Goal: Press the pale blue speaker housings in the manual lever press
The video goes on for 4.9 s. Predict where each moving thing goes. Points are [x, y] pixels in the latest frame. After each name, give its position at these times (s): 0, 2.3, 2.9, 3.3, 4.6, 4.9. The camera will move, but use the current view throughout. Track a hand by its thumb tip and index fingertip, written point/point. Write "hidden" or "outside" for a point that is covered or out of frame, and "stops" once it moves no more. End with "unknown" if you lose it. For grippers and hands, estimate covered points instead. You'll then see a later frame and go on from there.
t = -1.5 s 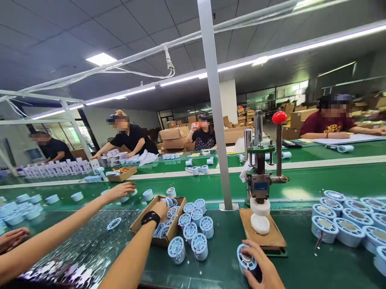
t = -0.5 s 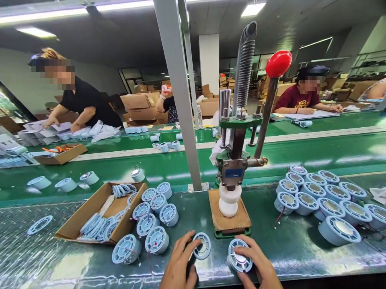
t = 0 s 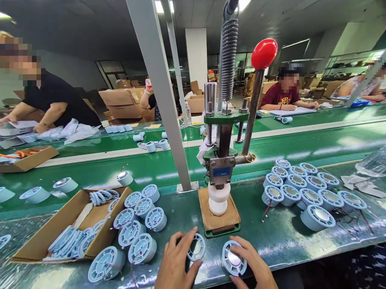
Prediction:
press lever with red knob: [255, 100] [241, 107] [306, 164] [256, 103] stops
pale blue speaker housing: [233, 258] [215, 194] [217, 201] [228, 206] [258, 183] [258, 183]
pale blue speaker housing: hidden hidden [145, 176] [145, 176] [187, 243] [199, 245]
left hand: [192, 258]/[195, 228] [221, 195]/[208, 182] [221, 204]/[209, 185] unknown
right hand: [237, 271]/[229, 251] [256, 16]/[239, 43] [353, 186]/[328, 175] [223, 194]/[234, 171] [188, 249]/[173, 244] unknown

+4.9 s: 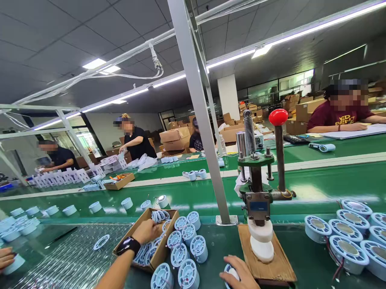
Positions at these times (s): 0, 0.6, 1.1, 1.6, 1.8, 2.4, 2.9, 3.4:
pale blue speaker housing: [246, 282] outside outside outside outside outside outside [242, 261]
pale blue plastic ring cover: hidden [170, 208] outside [239, 285] outside outside outside [242, 258]
left hand: [162, 223]/[159, 223] [167, 208]/[168, 206] outside/[242, 267] outside/[233, 260] outside/[241, 256] outside/[250, 268] outside/[251, 269] [247, 260]/[237, 236]

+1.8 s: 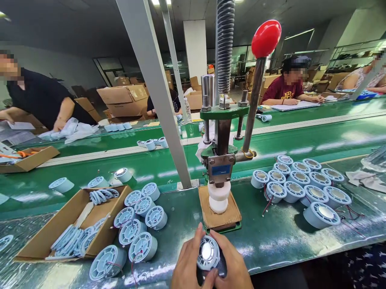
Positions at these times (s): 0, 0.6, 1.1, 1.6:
pale blue speaker housing: [209, 255] [208, 256] [209, 256] [196, 229]
pale blue plastic ring cover: [207, 251] [207, 252] [208, 252] [196, 227]
left hand: [202, 267]/[195, 225] [206, 264]/[203, 232] [210, 263]/[204, 233] [201, 228]/[193, 207]
right hand: [220, 267]/[212, 236] [212, 264]/[210, 235] [212, 263]/[213, 230] [244, 192]/[232, 166]

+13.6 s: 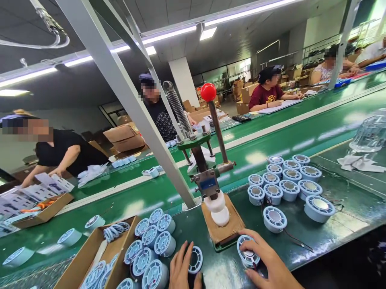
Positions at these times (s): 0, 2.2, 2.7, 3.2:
press lever with red knob: [217, 125] [226, 134] [226, 132] [227, 129]
pale blue speaker housing: [248, 250] [219, 215] stops
left hand: [193, 268]/[193, 245] [225, 221]/[213, 201] [224, 220]/[205, 199] [222, 221]/[212, 205]
right hand: [253, 265]/[243, 254] [201, 95]/[192, 101] unknown

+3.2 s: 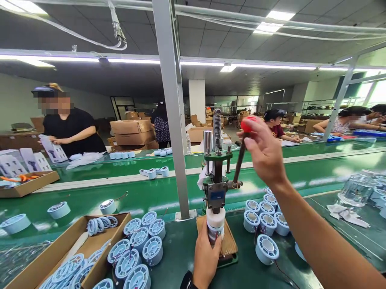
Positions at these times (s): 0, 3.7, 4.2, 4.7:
press lever with red knob: [242, 151] [237, 159] stops
pale blue speaker housing: hidden [132, 212] [139, 209] [158, 210]
right hand: [252, 149]/[249, 130] [157, 256]/[155, 241] unknown

